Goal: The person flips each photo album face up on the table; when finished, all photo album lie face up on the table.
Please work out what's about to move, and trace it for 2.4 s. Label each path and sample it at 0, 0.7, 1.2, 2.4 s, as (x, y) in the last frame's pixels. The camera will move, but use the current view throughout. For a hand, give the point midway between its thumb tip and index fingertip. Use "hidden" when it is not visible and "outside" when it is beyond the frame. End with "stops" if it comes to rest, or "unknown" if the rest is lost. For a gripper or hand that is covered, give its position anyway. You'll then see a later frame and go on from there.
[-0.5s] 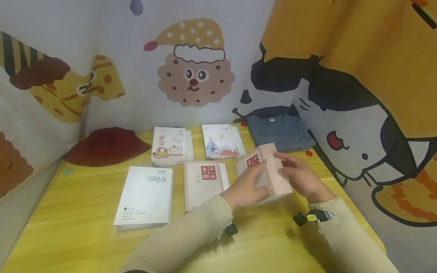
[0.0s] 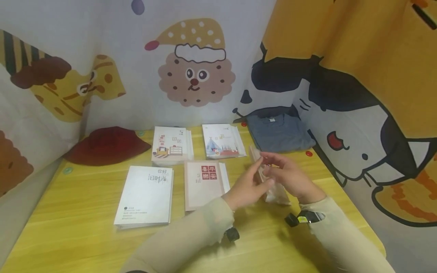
pink photo album with red squares: (269, 179) (282, 177) (271, 181) (256, 180)
left hand: (269, 168) (267, 178) (263, 183) (243, 184)
right hand: (263, 162) (293, 164) (283, 175) (269, 177)

